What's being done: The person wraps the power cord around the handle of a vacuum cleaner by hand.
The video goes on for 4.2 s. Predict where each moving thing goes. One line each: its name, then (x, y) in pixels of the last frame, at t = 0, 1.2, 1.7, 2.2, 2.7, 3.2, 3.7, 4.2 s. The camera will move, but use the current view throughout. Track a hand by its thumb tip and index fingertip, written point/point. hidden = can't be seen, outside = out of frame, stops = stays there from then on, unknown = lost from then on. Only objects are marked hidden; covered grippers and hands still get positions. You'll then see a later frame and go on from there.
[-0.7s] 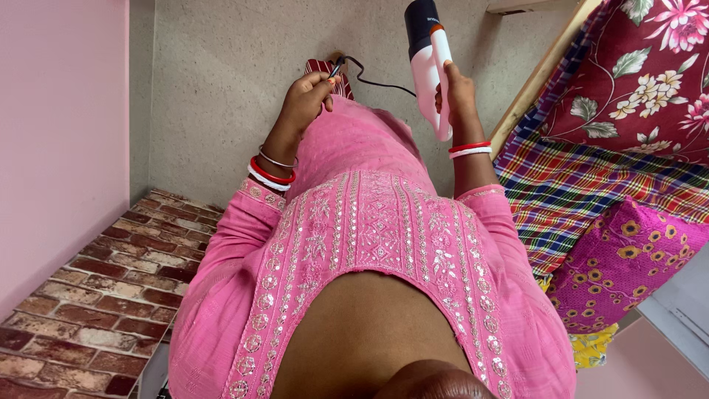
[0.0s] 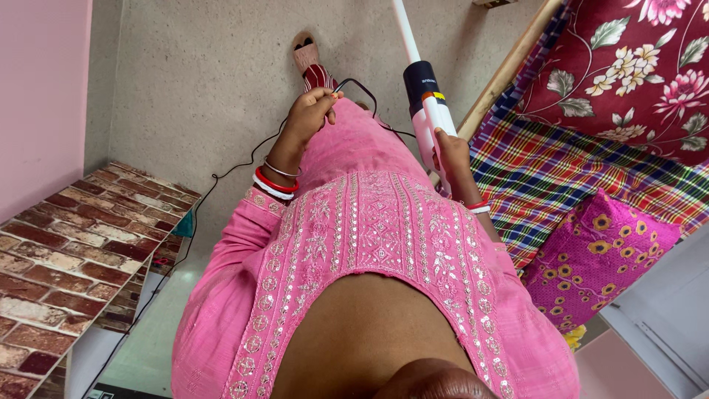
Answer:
white and black stick vacuum cleaner: (431, 116) (405, 93) outside (372, 33) outside outside (352, 16) (313, 57)
black power cord: (346, 81) (314, 66) (253, 20) outside (282, 36) (291, 82) (230, 246) (198, 244)
left hand: (332, 96)/(341, 98) (304, 81)/(315, 82) (247, 45)/(259, 44) (237, 16)/(250, 19) (284, 56)/(293, 53) (299, 100)/(301, 99) (174, 279)/(171, 278) (140, 256)/(164, 236)
right hand: (438, 129)/(434, 148) (418, 107)/(417, 126) outside/(370, 7) (395, 47)/(400, 73) outside outside outside/(391, 19) (333, 42)/(345, 65)

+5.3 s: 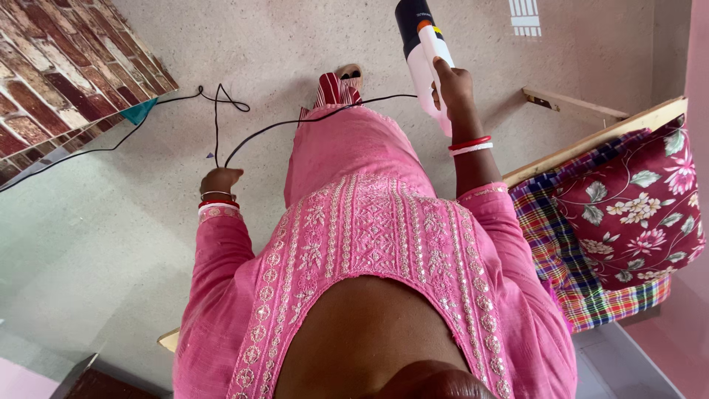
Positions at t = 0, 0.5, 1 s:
white and black stick vacuum cleaner: (424, 51) (427, 168) (422, 140)
black power cord: (235, 150) (245, 219) (256, 145)
left hand: (240, 167)/(225, 177) (254, 219)/(239, 232) (253, 164)/(239, 176)
right hand: (438, 60)/(435, 80) (452, 178)/(443, 194) (443, 144)/(434, 160)

